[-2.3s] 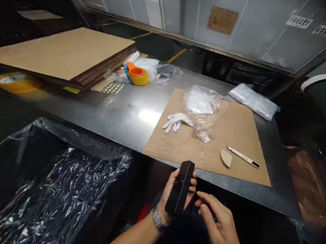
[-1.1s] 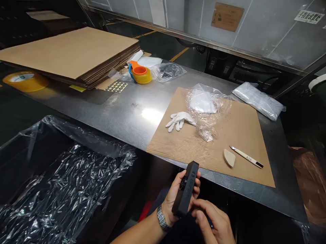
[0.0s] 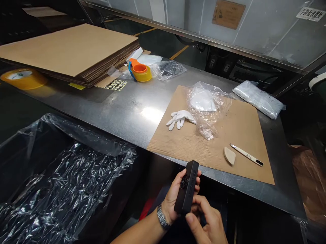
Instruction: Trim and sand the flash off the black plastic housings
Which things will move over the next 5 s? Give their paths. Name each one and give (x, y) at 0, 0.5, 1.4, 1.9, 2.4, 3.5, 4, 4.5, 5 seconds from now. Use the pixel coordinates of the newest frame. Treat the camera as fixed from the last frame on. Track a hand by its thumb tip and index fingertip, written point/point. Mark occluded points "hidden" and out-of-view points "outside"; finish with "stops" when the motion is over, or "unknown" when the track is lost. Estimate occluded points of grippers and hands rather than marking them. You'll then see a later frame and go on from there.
black plastic Bosch housing: (187, 188) (189, 189) (193, 193) (198, 182) (184, 200) (185, 208) stops
cream-handled trimming knife: (247, 155) (247, 155) (225, 178) (223, 189) (213, 205) (219, 207) (220, 208) (219, 205) (219, 203)
right hand: (188, 216)/(185, 207) (216, 191)/(211, 191) (219, 178)/(218, 165) (210, 188)/(211, 180) (212, 209)/(203, 199) (204, 204)/(202, 193) (205, 204)/(202, 194) (204, 203)/(201, 193) (207, 199)/(204, 187)

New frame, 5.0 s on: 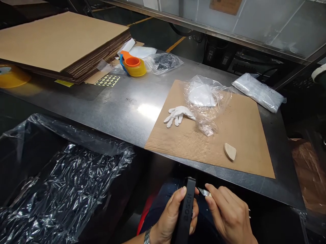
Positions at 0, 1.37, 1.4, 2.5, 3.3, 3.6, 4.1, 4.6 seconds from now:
cream-handled trimming knife: (222, 203) (223, 205) (223, 205) (221, 206) (223, 209) (222, 207) (222, 207) (214, 221)
right hand: (209, 198)/(205, 185) (208, 201)/(203, 191) (208, 201)/(203, 191) (207, 192)/(212, 209) (206, 192)/(213, 211) (207, 192)/(215, 211) (208, 192)/(207, 207) (203, 213)/(200, 215)

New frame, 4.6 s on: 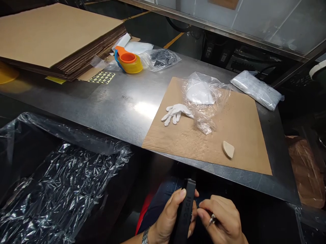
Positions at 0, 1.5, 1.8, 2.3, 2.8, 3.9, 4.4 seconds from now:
black plastic Bosch housing: (185, 211) (185, 212) (185, 211) (185, 213) (179, 211) (181, 209) (187, 204)
cream-handled trimming knife: (212, 220) (220, 214) (219, 209) (214, 179) (210, 192) (211, 183) (214, 178)
left hand: (185, 187)/(196, 196) (185, 187)/(194, 194) (184, 186)/(196, 196) (186, 189)/(200, 202) (184, 182)/(186, 222) (187, 182)/(187, 220) (189, 181)/(197, 198)
right hand: (201, 212)/(198, 214) (202, 197)/(208, 214) (205, 195)/(208, 212) (203, 173)/(209, 186) (195, 191)/(192, 183) (199, 178)/(196, 184) (202, 174)/(198, 175)

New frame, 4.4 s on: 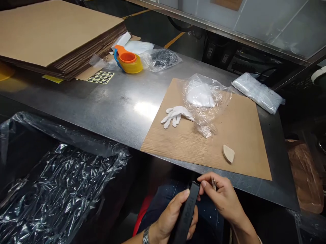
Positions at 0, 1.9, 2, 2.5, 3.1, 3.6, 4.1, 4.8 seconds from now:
black plastic Bosch housing: (186, 212) (172, 179) (171, 179) (169, 180) (169, 179) (168, 180) (160, 180) (151, 185)
cream-handled trimming knife: (214, 186) hidden (186, 240) (183, 240) (183, 239) (183, 240) (189, 224) (181, 237)
left hand: (188, 187)/(196, 206) (162, 169)/(183, 173) (161, 170)/(183, 174) (159, 171)/(181, 174) (159, 172)/(180, 173) (156, 175)/(177, 174) (146, 180)/(171, 172) (133, 193)/(150, 168)

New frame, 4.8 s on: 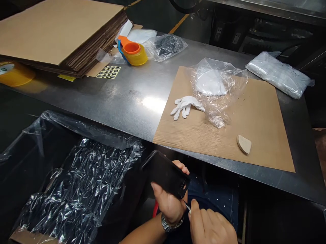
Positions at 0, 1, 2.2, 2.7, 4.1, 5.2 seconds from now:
black plastic Bosch housing: (167, 175) (164, 178) (180, 171) (180, 173) (185, 173) (186, 171)
cream-handled trimming knife: (201, 226) (200, 228) (225, 211) (227, 213) (226, 212) (213, 219)
left hand: (151, 182)/(165, 158) (149, 188)/(163, 161) (170, 164)/(188, 164) (168, 165)/(188, 165) (176, 163)/(194, 168) (175, 163)/(195, 167)
right hand: (196, 208)/(194, 203) (196, 210)/(192, 205) (209, 202)/(206, 190) (208, 203)/(205, 190) (211, 199)/(211, 207) (202, 196)/(201, 221)

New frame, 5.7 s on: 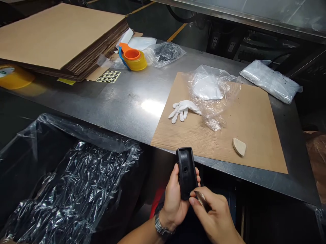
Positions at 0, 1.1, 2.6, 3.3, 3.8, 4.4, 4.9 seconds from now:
black plastic Bosch housing: (187, 173) (202, 194) (204, 187) (199, 171) (201, 171) (200, 172) (200, 174)
cream-handled trimming knife: (204, 201) (220, 168) (229, 141) stops
left hand: (180, 164)/(197, 170) (199, 176)/(210, 193) (196, 167)/(209, 176) (200, 161)/(202, 153) (197, 168)/(199, 152) (197, 169)/(200, 154) (195, 191)/(202, 159)
right hand: (193, 199)/(191, 202) (210, 168)/(206, 167) (213, 148)/(214, 160) (207, 146)/(202, 146) (208, 144)/(199, 147) (208, 145)/(199, 148) (208, 147)/(200, 149)

